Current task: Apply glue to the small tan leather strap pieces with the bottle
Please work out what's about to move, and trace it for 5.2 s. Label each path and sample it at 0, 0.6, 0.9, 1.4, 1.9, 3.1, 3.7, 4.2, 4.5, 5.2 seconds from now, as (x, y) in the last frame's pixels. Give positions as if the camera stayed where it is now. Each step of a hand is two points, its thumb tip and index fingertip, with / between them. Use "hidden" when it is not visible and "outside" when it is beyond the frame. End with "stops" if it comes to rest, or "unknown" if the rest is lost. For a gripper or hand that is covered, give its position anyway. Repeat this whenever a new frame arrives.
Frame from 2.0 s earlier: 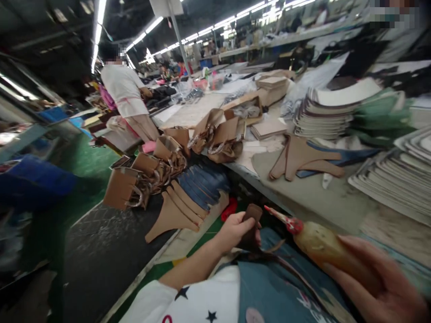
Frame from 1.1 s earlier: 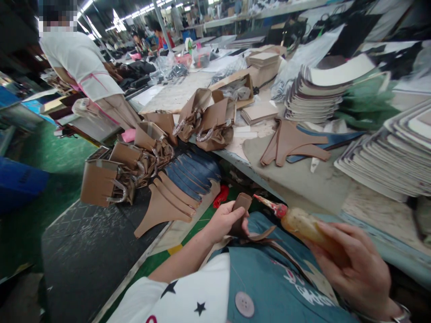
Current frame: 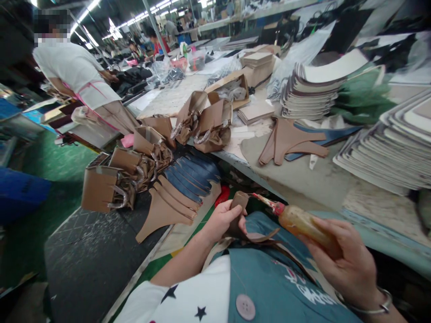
amber glue bottle with red nozzle: (304, 227) (294, 225) (311, 232) (299, 230) (355, 242) (309, 251) (296, 226) (290, 221) (263, 210) (255, 205)
tan Y-shaped leather piece: (239, 226) (243, 231) (242, 228) (245, 233) (256, 226) (240, 221) (234, 210) (222, 178) (239, 174) (241, 219)
left hand: (243, 207)/(244, 214) (249, 210)/(250, 216) (247, 208)/(248, 215) (254, 214)/(254, 221) (248, 225)/(265, 217) (233, 217)/(244, 209) (226, 209)/(237, 199) (208, 137)/(212, 134) (214, 136)/(220, 138) (234, 224)/(242, 219)
right hand: (305, 240)/(313, 220) (299, 240)/(303, 219) (311, 247)/(319, 225) (300, 239)/(307, 219) (358, 248)/(359, 226) (314, 253)/(304, 229) (303, 232)/(301, 214) (302, 220)/(280, 204) (273, 211)/(257, 197) (259, 204)/(255, 200)

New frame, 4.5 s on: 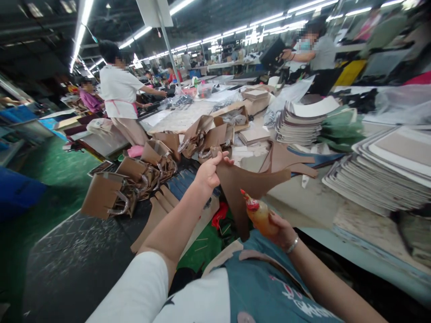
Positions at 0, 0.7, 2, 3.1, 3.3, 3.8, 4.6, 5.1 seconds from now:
amber glue bottle with red nozzle: (261, 217) (254, 215) (253, 221) (250, 216) (247, 220) (253, 220) (266, 220) (278, 233)
tan Y-shaped leather piece: (240, 184) (241, 228) (219, 225) (219, 224) (218, 226) (219, 227) (224, 224) (233, 229)
left hand: (222, 151)/(227, 153) (234, 232)/(242, 227) (226, 211)/(227, 216) (225, 213)/(226, 219) (226, 214)/(226, 220) (226, 214)/(226, 220) (230, 218)/(231, 222) (229, 220)/(239, 215)
right hand: (270, 217)/(256, 206) (258, 214)/(254, 211) (257, 228)/(257, 214) (254, 225)/(254, 210) (252, 226)/(253, 212) (255, 228)/(258, 214) (265, 224)/(270, 213) (278, 234)/(280, 223)

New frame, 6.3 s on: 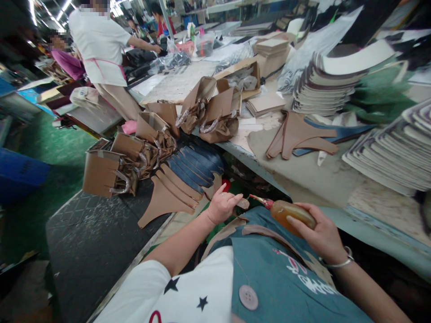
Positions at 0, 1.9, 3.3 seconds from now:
tan Y-shaped leather piece: (238, 208) (147, 206) hidden
left hand: (233, 200)/(243, 197) (189, 217)/(184, 211) unknown

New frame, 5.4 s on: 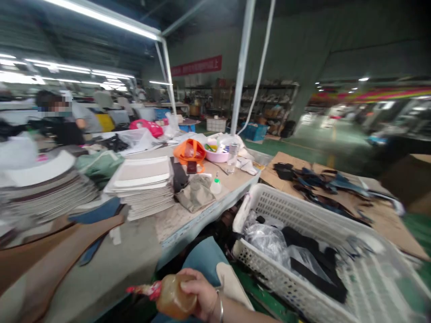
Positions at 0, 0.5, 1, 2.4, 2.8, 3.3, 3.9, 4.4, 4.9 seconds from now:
amber glue bottle with red nozzle: (174, 296) (174, 300) (175, 305) outside outside outside (180, 300) outside (193, 311)

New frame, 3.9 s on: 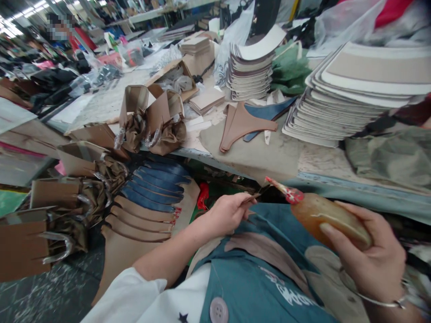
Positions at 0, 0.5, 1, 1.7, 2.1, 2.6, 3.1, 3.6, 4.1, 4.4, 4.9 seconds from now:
amber glue bottle with red nozzle: (327, 221) (335, 249) (330, 239) (307, 229) (293, 227) (248, 224) (232, 221) (221, 209) (234, 204) (234, 206) (227, 208)
tan Y-shaped leather piece: (248, 203) (255, 210) (254, 211) (247, 209) (224, 179) (229, 184) (225, 228) (209, 211) (196, 206) (197, 208) (194, 215)
left hand: (248, 208)/(256, 208) (245, 207)/(256, 200) (246, 208)/(256, 202) (238, 205)/(248, 199) (216, 141)/(221, 140) (203, 146)/(211, 145) (206, 194)/(208, 194) (211, 211)/(211, 207) (199, 199)/(203, 196) (198, 201)/(204, 203) (197, 203)/(201, 208)
right hand: (321, 224)/(337, 208) (333, 254)/(330, 228) (328, 240)/(329, 222) (310, 233)/(311, 217) (304, 224)/(287, 208) (255, 219)/(240, 208) (235, 218)/(231, 212) (222, 205)/(220, 203) (235, 205)/(239, 194) (235, 213)/(238, 198) (232, 214)/(231, 201)

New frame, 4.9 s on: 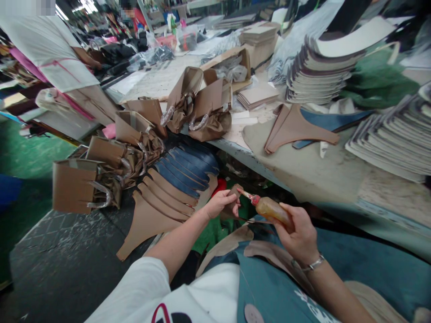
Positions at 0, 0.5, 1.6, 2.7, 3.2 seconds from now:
amber glue bottle with red nozzle: (272, 211) (279, 208) (298, 214) (351, 239) (340, 254)
tan Y-shaped leather piece: (230, 207) (234, 209) (249, 216) (272, 211) (269, 211)
left hand: (238, 196)/(238, 203) (243, 200)/(241, 207) (259, 204)/(258, 208) (262, 204)/(275, 202) (260, 206)/(271, 203)
right hand: (277, 219)/(281, 205) (279, 216)/(286, 202) (300, 222)/(309, 209) (352, 239)/(352, 224) (342, 253)/(332, 235)

